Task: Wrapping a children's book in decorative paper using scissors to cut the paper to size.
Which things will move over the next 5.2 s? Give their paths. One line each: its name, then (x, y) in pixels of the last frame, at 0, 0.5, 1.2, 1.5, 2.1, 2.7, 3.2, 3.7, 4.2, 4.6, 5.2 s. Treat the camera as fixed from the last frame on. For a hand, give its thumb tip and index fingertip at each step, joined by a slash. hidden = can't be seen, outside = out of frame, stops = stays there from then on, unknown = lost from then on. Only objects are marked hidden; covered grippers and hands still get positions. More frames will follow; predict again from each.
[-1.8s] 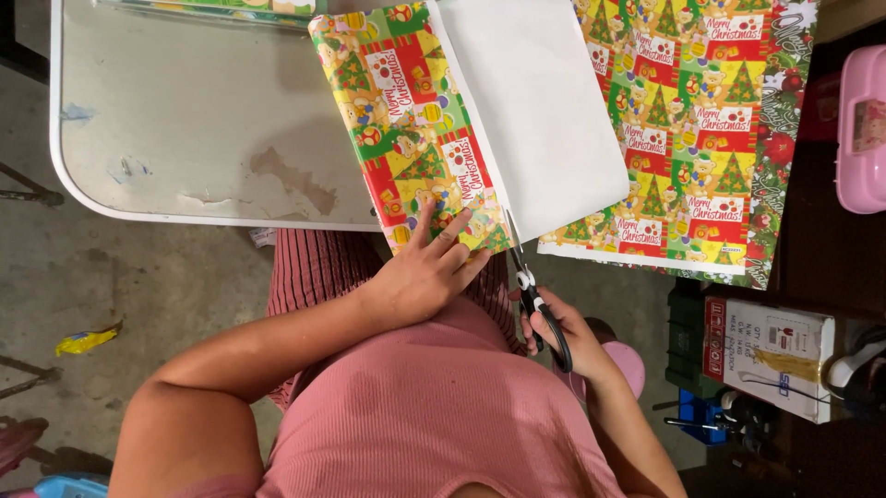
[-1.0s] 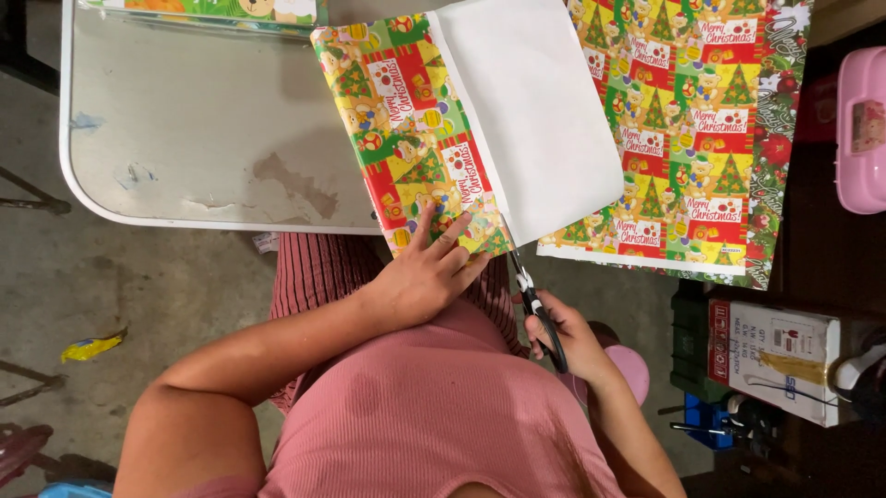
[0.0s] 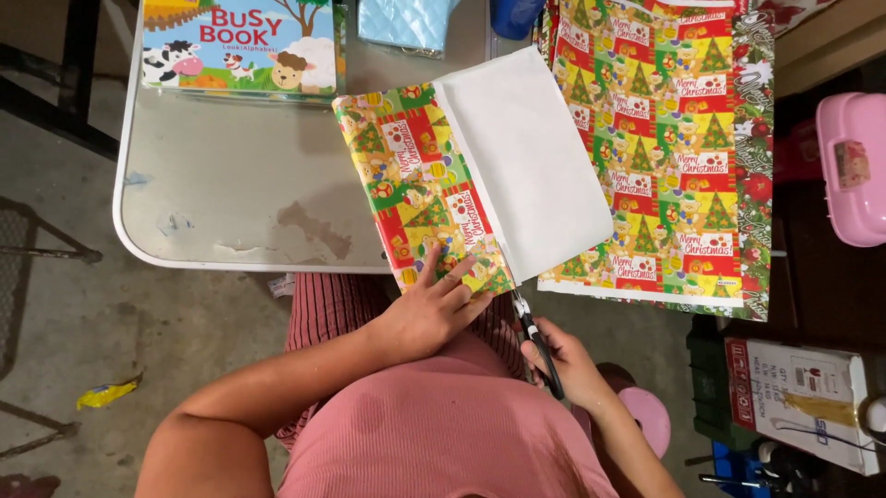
black-handled scissors: (527, 322) (526, 319) (528, 321) (531, 317) (530, 312) (529, 304) (528, 306) (523, 300) (523, 298) (518, 285) (514, 276)
left hand: (472, 306)/(492, 298) (473, 308)/(493, 301) (472, 311)/(495, 304) (474, 324)/(495, 307) (475, 322)/(496, 310) (474, 323)/(499, 316) (426, 120)/(394, 36) (419, 108)/(407, 109) (420, 103)/(402, 110) (423, 103)/(409, 112) (424, 106)/(417, 102)
right hand: (523, 343)/(515, 329) (521, 336)/(520, 320) (522, 335)/(528, 320) (521, 330)/(528, 311) (519, 327)/(527, 304) (518, 316)/(526, 292) (517, 319)/(523, 298) (513, 314)/(520, 293) (513, 312)/(521, 292) (509, 303)/(514, 278) (510, 296)/(514, 270)

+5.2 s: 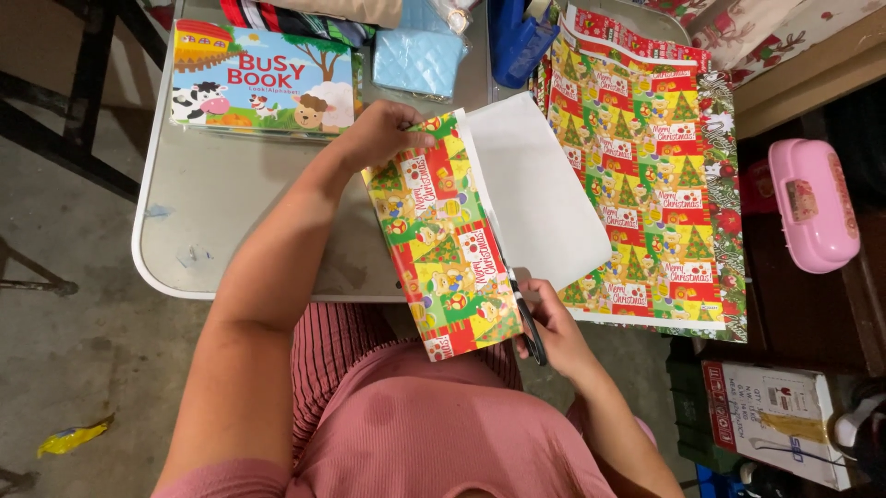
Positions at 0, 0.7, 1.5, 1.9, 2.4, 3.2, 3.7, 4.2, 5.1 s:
black-handled scissors: (519, 300) (518, 299) (509, 278) (504, 272) (501, 270) (493, 249) (482, 225) (476, 215) (476, 200)
left hand: (434, 143)/(426, 139) (430, 143)/(424, 140) (431, 145)/(426, 141) (429, 143)/(424, 139) (428, 144)/(423, 142) (429, 148)/(423, 145) (429, 148)/(423, 146) (429, 142)/(424, 138) (426, 131)/(425, 117)
right hand: (516, 320)/(518, 295) (520, 319)/(516, 293) (507, 296)/(504, 271) (503, 291)/(501, 263) (504, 289)/(500, 264) (497, 266)/(490, 242) (486, 240)/(478, 219) (478, 233)/(474, 207) (478, 217)/(476, 194)

